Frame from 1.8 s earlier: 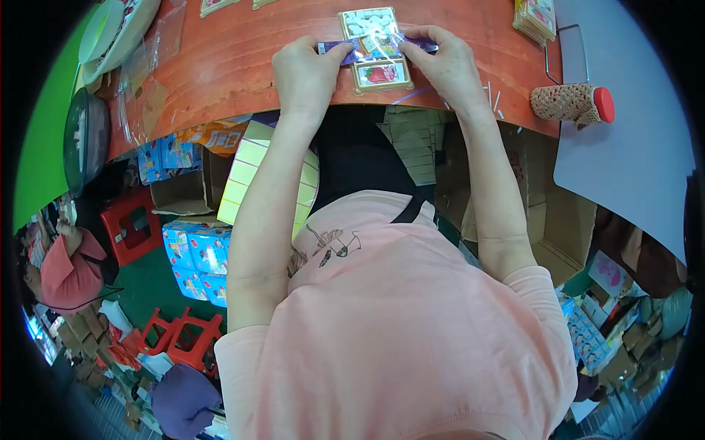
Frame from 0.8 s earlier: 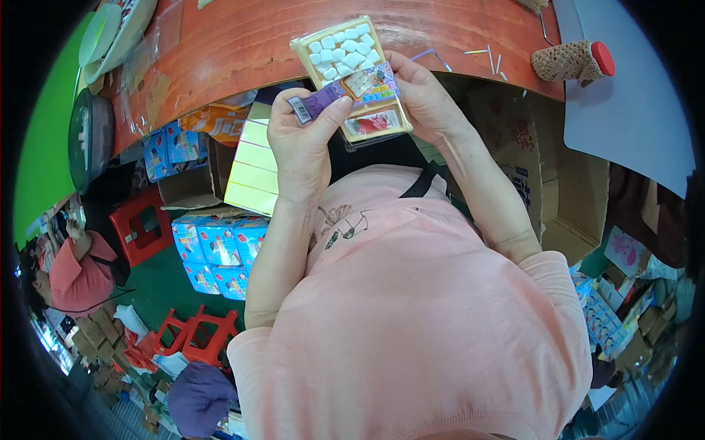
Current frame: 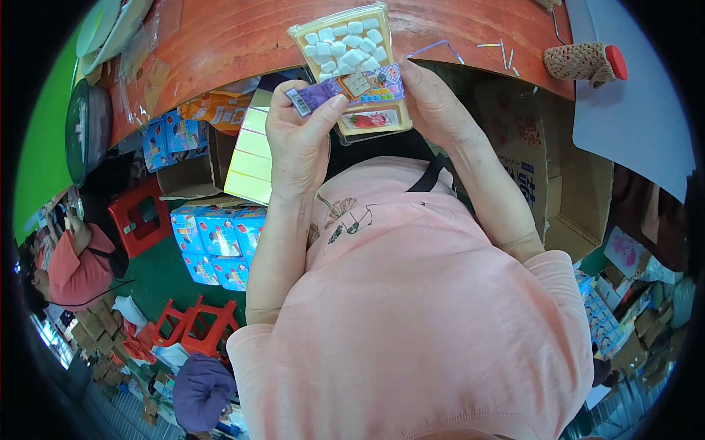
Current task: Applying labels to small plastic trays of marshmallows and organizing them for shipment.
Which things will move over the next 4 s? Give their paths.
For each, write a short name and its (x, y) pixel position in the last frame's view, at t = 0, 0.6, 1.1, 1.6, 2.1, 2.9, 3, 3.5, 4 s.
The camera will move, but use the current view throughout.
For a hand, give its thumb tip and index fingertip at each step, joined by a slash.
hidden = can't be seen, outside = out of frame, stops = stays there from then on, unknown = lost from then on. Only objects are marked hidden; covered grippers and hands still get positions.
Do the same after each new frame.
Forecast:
yellow marshmallow tray: (352, 74) (365, 90) (360, 100) (365, 121) (364, 125) (360, 120) (358, 122) (362, 121) (363, 140)
purple label strip: (354, 85) (362, 106) (357, 99) (361, 122) (360, 127) (356, 116) (354, 117) (358, 119) (364, 150)
left hand: (337, 99)/(311, 85) (347, 114)/(318, 98) (349, 102)/(333, 96) (360, 151)/(338, 127) (323, 133)/(333, 139) (363, 148)/(344, 124) (361, 149)/(341, 128) (363, 146)/(344, 128) (338, 154)/(343, 136)
right hand: (401, 55)/(358, 63) (397, 83)/(368, 67) (373, 93)/(359, 91) (374, 115)/(365, 112) (376, 120)/(367, 114) (374, 106)/(357, 107) (372, 108)/(355, 106) (378, 110)/(361, 106) (383, 139)/(357, 125)

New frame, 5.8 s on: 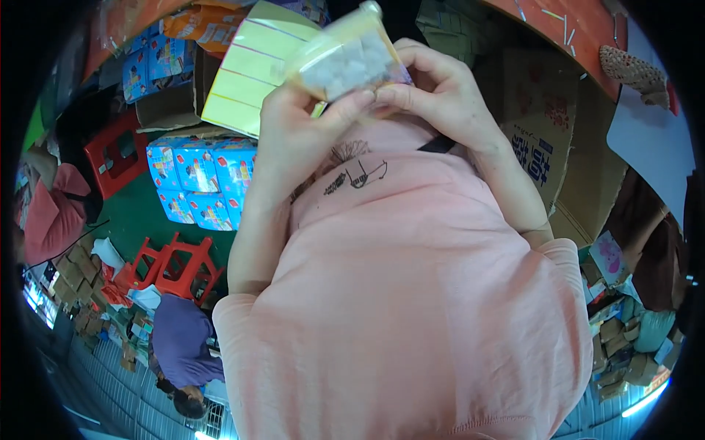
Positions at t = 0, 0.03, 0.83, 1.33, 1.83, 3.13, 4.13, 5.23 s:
yellow marshmallow tray: (350, 66) (351, 62) (391, 8) hidden hidden hidden hidden hidden
purple label strip: (388, 84) (376, 80) (416, 29) hidden hidden hidden hidden hidden
yellow label backing sheet: (258, 71) (258, 71) (258, 71) (258, 71) (258, 71) (258, 71) (258, 71) (292, 72)
left hand: (366, 107)/(364, 69) (361, 87)/(354, 56) (348, 69)/(336, 39) (327, 31)/(334, 25) (173, 6)/(173, 4) unknown
right hand: (387, 97)/(381, 80) (381, 89)/(375, 73) (446, 15)/outside unknown

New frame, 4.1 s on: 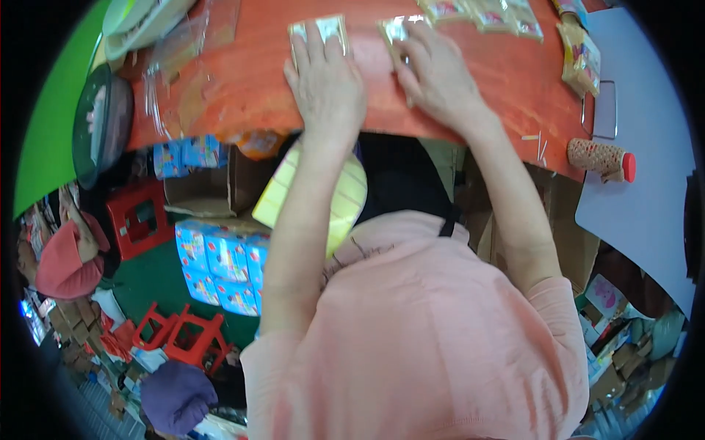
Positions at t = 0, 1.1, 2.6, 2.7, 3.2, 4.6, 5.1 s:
yellow marshmallow tray: (319, 46) hidden hidden hidden (327, 61) stops
yellow marshmallow tray: (409, 46) (406, 63) stops
yellow label backing sheet: (312, 196) (336, 195) (352, 226) (352, 225) (290, 240) (233, 290) (233, 290)
purple label strip: hidden (325, 142) (347, 153) (347, 149) (418, 143) (316, 188) (319, 147)
left hand: (347, 53)/(331, 35) (323, 156)/(324, 147) (362, 190)/(363, 187) (360, 190)/(361, 187) (246, 244)/(247, 237) (312, 184)/(310, 172) (283, 164)/(306, 140)
right hand: (403, 62)/(402, 38) (335, 143)/(333, 137) (372, 174)/(373, 168) (373, 171)/(374, 166) (441, 138)/(436, 133) (358, 157)/(348, 139) (370, 110)/(367, 96)

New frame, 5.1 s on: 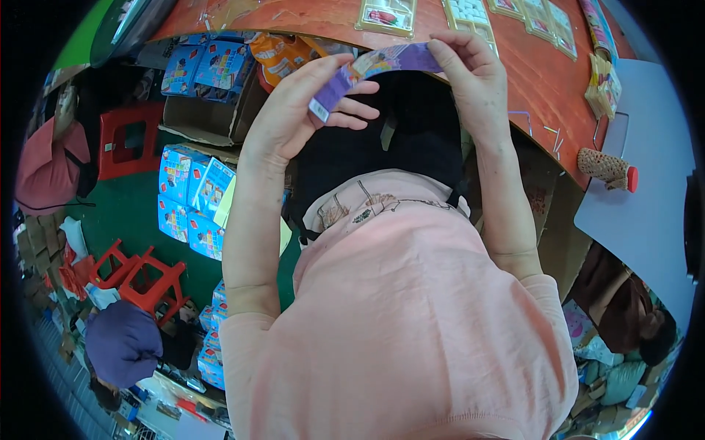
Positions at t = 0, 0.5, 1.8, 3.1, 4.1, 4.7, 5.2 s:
yellow marshmallow tray: (387, 10) (387, 10) (370, 45) (364, 57) (373, 175) (363, 185) (429, 73)
purple label strip: (372, 63) (387, 25) (367, 46) (358, 71) (393, 144) (369, 157) (436, 97)
left hand: (336, 61)/(356, 59) (337, 14)/(339, 25) (349, 49)/(334, 56) (357, 79)/(331, 70) (350, 143)/(378, 126) (359, 128)/(350, 103) (350, 76)/(390, 68)
right hand: (433, 44)/(430, 35) (437, 28)/(436, 22) (414, 44)/(398, 35) (381, 68)/(369, 60) (399, 176)/(386, 162) (389, 182)/(377, 169) (449, 94)/(466, 47)

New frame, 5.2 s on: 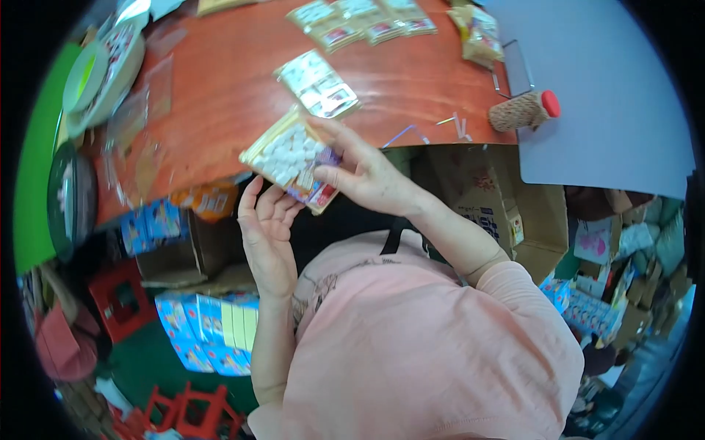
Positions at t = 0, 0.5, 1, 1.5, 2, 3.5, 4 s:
yellow marshmallow tray: (297, 161) (448, 68) (452, 77) stops
yellow label backing sheet: (233, 324) (233, 324) (233, 324) (249, 315) (253, 316) (275, 253) (282, 245)
purple label strip: (316, 176) (447, 76) (456, 79) stops
blue label strip: hidden hidden (202, 320) (210, 301) (212, 305) (287, 181) (307, 183)
left hand: (233, 217)/(265, 179) (238, 228)/(245, 219) (219, 349)/(221, 347) (223, 324)/(224, 338) (228, 326)/(232, 338) (313, 210)/(311, 204) (331, 209)/(321, 201)
right hand: (320, 171)/(313, 115) (455, 68)/(467, 56) (336, 133)/(308, 131) (274, 261)/(260, 270) (262, 268)/(253, 277) (319, 208)/(314, 200) (335, 202)/(331, 196)

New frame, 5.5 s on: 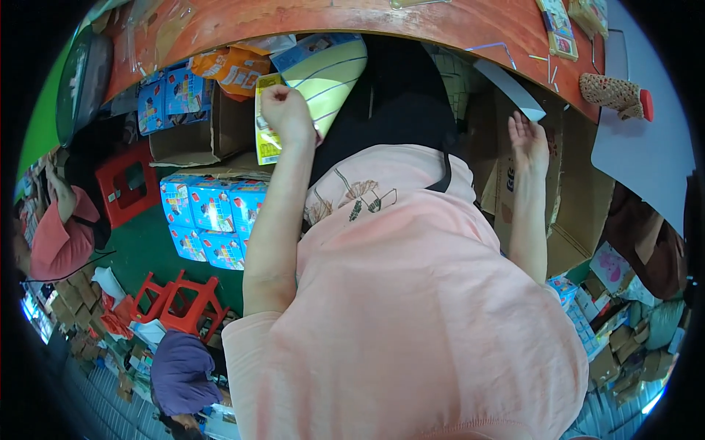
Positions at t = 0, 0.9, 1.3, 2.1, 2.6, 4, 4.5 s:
yellow marshmallow tray: (419, 2) (419, 2) (419, 2) (419, 2) (419, 2) (383, 28) (400, 31)
yellow label backing sheet: (313, 88) (347, 92) stops
blue label strip: (510, 89) (390, 54) (414, 16) outside outside (390, 42) (405, 44)
left hand: (298, 88)/(293, 87) (353, 72)/(361, 63) (325, 8)/(351, 10) outside outside (369, 49)/(365, 43) (389, 48)/(384, 44)
right hand: (530, 119)/(526, 113) (418, 112)/(414, 86) (471, 9)/outside outside outside (496, 8)/outside (435, 47)/(420, 41)

